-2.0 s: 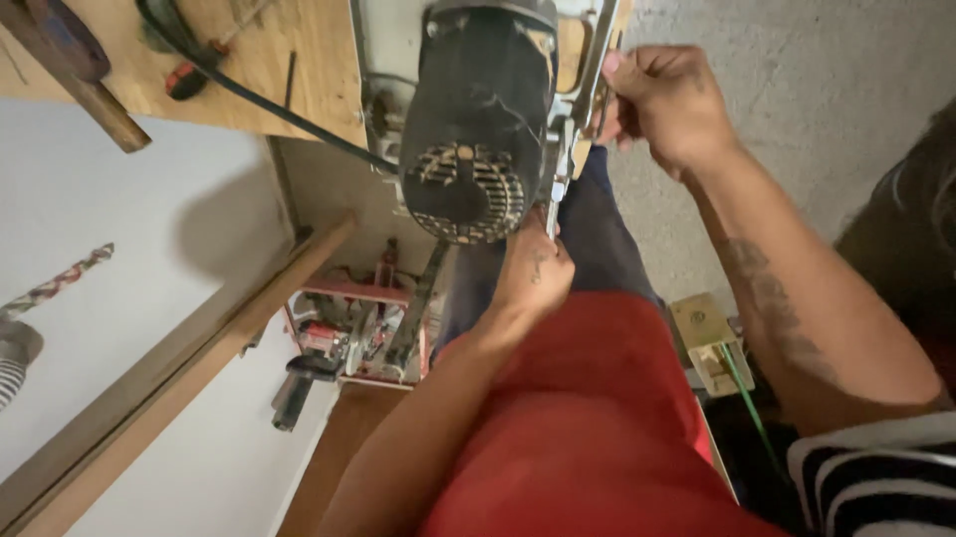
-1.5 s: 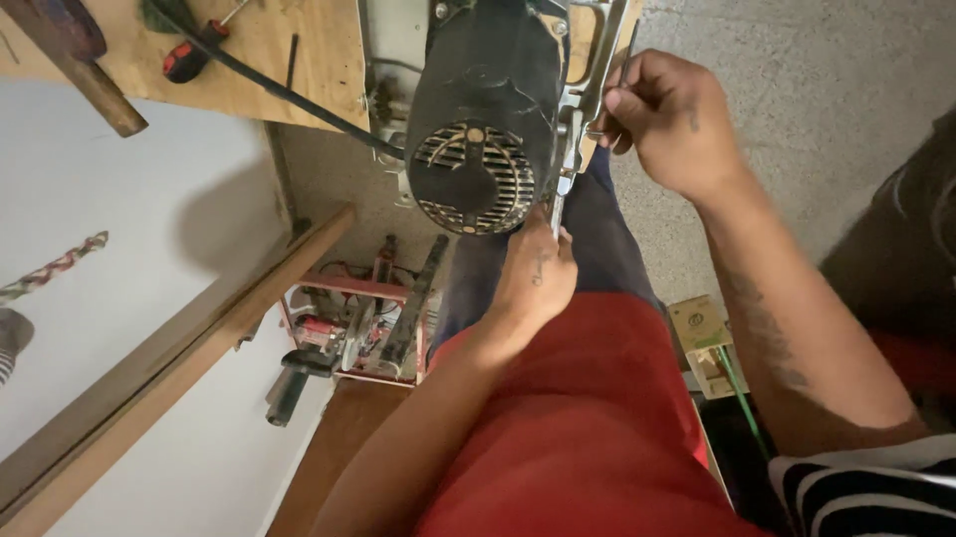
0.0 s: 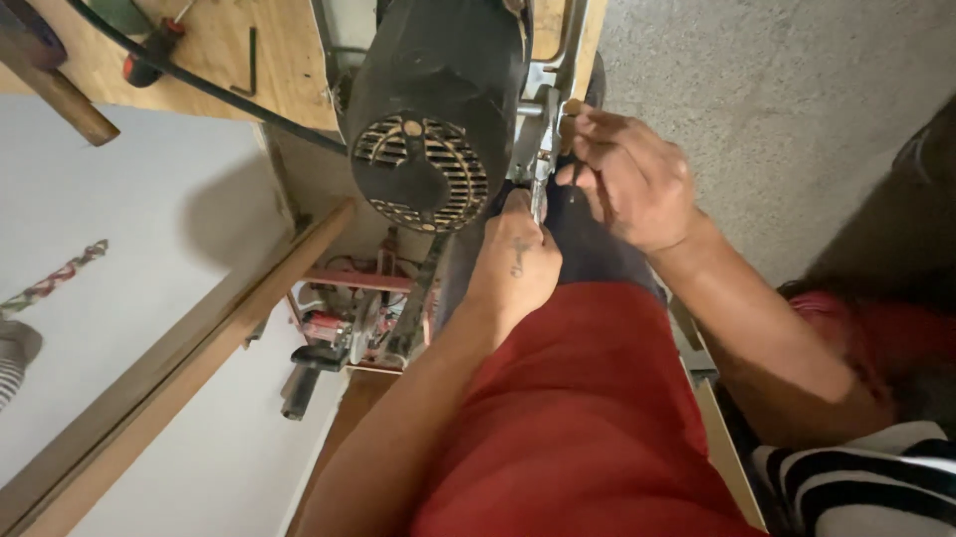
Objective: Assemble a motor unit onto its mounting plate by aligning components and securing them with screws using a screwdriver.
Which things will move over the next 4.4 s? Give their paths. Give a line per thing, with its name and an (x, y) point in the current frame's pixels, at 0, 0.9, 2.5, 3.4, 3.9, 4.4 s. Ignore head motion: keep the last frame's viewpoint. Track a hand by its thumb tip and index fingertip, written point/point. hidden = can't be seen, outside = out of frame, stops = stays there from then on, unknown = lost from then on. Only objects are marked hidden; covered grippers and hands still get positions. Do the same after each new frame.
silver locking pliers: (542, 167) (537, 170) (584, 340) outside outside outside
thin dark metal key wrench: (575, 172) (567, 129) (663, 310) outside outside outside
left hand: (526, 229)/(531, 231) (528, 238)/(520, 209) (543, 376)/(563, 388) unknown
right hand: (559, 180)/(570, 154) (568, 207)/(553, 149) (617, 323)/(606, 313) outside outside outside

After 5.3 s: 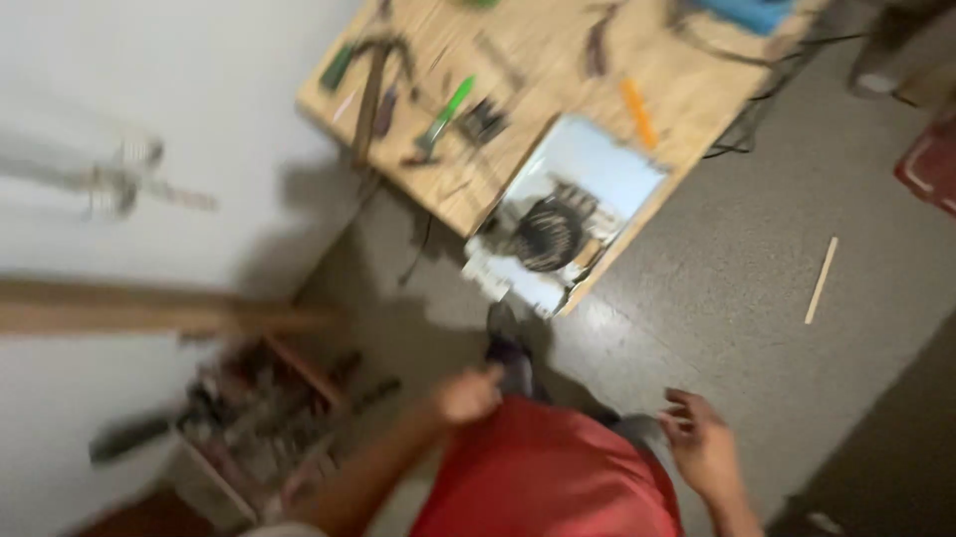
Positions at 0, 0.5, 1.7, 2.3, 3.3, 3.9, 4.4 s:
left hand: (498, 407)/(504, 389) (448, 262)/(452, 251) (461, 242)/(461, 256) (470, 237)/(480, 221) (470, 244)/(478, 234) (402, 204)/(413, 188) (329, 88)/(331, 82)
right hand: (665, 423)/(669, 403) (578, 343)/(590, 324) (584, 290)/(583, 294) (564, 290)/(571, 289) (568, 299)/(574, 294) (556, 335)/(569, 341) (480, 442)/(490, 443)

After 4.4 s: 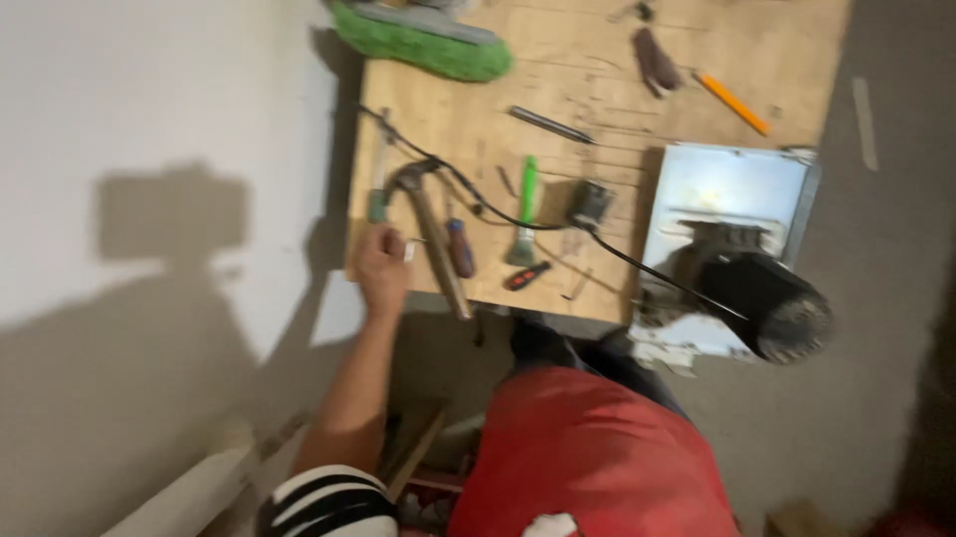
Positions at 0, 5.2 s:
left hand: (402, 239)/(399, 231) outside
right hand: (731, 469)/(731, 459) outside

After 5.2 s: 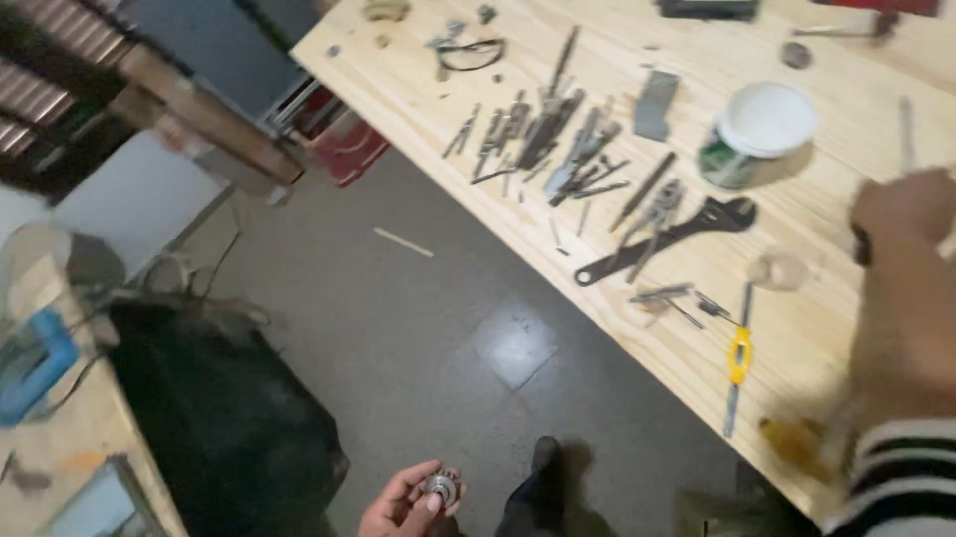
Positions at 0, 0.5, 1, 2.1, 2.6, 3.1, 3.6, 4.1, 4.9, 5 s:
steel crank rod with black handle: (907, 157) hidden hidden outside outside outside outside outside outside outside
small round metal bevel gear: (439, 489) outside outside outside outside outside outside outside outside outside
left hand: (440, 485)/(442, 463) outside outside outside outside outside outside outside outside outside

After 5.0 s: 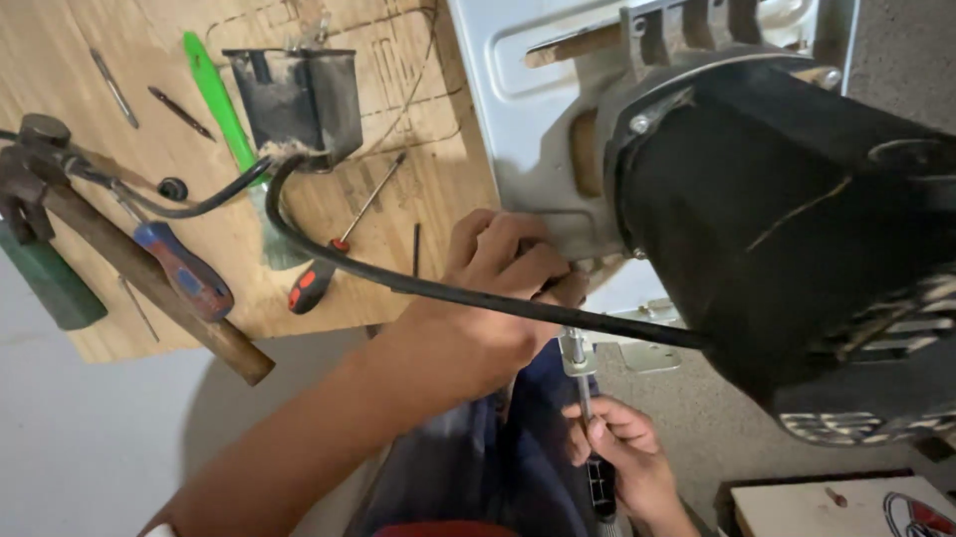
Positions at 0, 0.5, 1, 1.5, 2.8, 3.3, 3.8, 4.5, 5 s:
steel crank rod with black handle: (586, 406) (590, 404) (586, 401) (603, 403) (487, 246) (458, 213) (445, 175) (449, 207) (449, 207)
small round metal bevel gear: (562, 277) hidden hidden hidden (248, 267) stops
black hex key: (417, 251) (417, 251) (417, 251) (417, 251) (417, 251) (417, 251) (425, 250) (487, 418) (564, 390)
left hand: (560, 294)/(572, 284) (556, 286)/(568, 287) (550, 293)/(547, 279) (527, 356)/(570, 339) (143, 205)/(180, 203) (224, 250)/(220, 240) (418, 277)/(395, 281) (498, 418)/(481, 422) (536, 393)/(542, 389)
right hand: (591, 421)/(567, 414) (598, 417)/(584, 423) (593, 424)/(568, 418) (602, 455)/(581, 458) (444, 346)/(461, 300) (439, 310)/(425, 267) (407, 299)/(419, 245) (486, 454)/(514, 401) (556, 423)/(566, 402)

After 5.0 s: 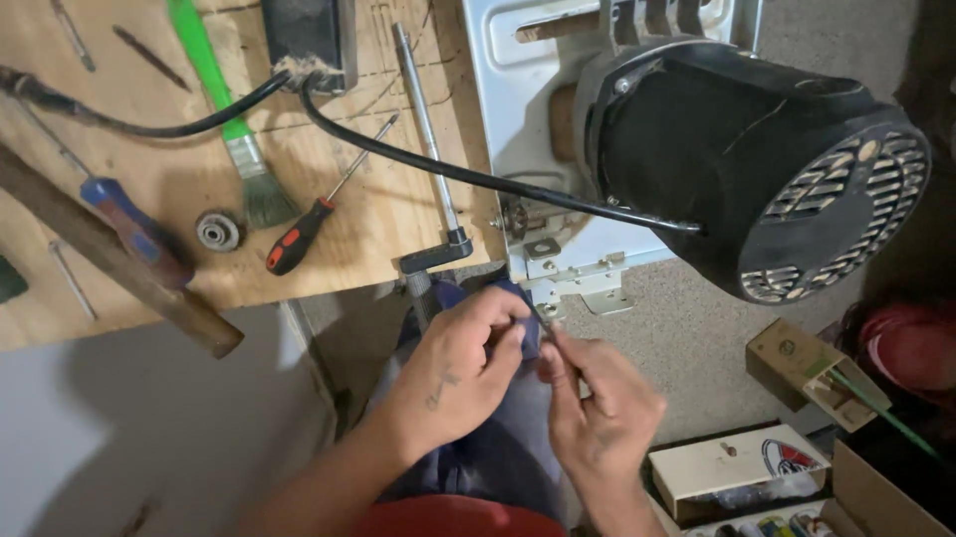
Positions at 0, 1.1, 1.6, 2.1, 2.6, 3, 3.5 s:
black hex key: (544, 324) (541, 294) (521, 285) (537, 276) (440, 403) (468, 341) (522, 303)
pale metal bracket: (580, 288) (584, 281) (548, 300) (560, 288) (545, 291) (521, 243) (528, 262)
left hand: (520, 328)/(524, 325) (518, 267)/(517, 287) (514, 270)/(510, 301) (526, 279)/(532, 292) (448, 399)/(448, 379) (479, 356)/(483, 331) (534, 297)/(518, 331)
right hand: (540, 349)/(547, 332) (539, 300)/(542, 296) (548, 296)/(544, 295) (538, 274)/(555, 278) (523, 318)/(526, 293) (540, 294)/(557, 305) (552, 302)/(547, 292)

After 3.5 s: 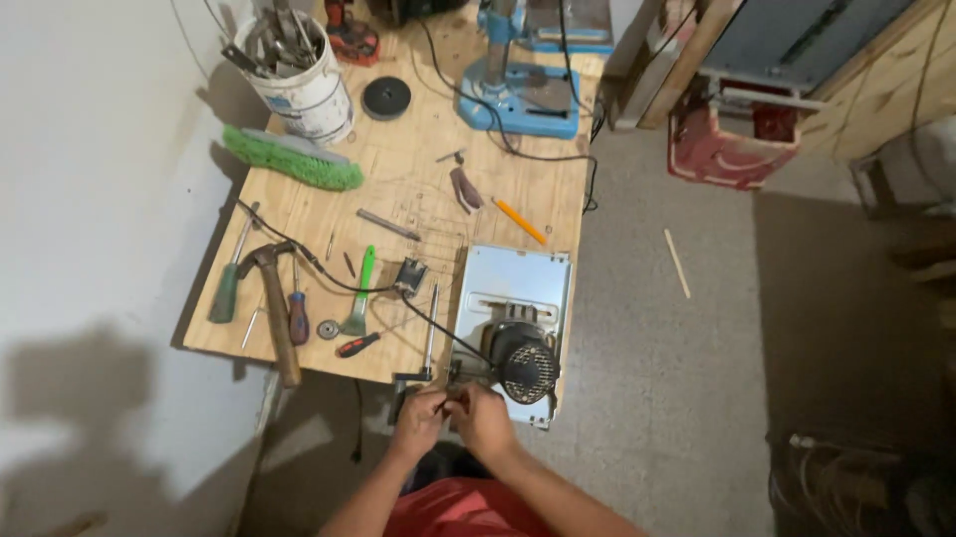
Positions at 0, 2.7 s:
left hand: (450, 403)/(437, 415) (444, 393)/(456, 390)
right hand: (456, 404)/(456, 400) (433, 413)/(421, 416)

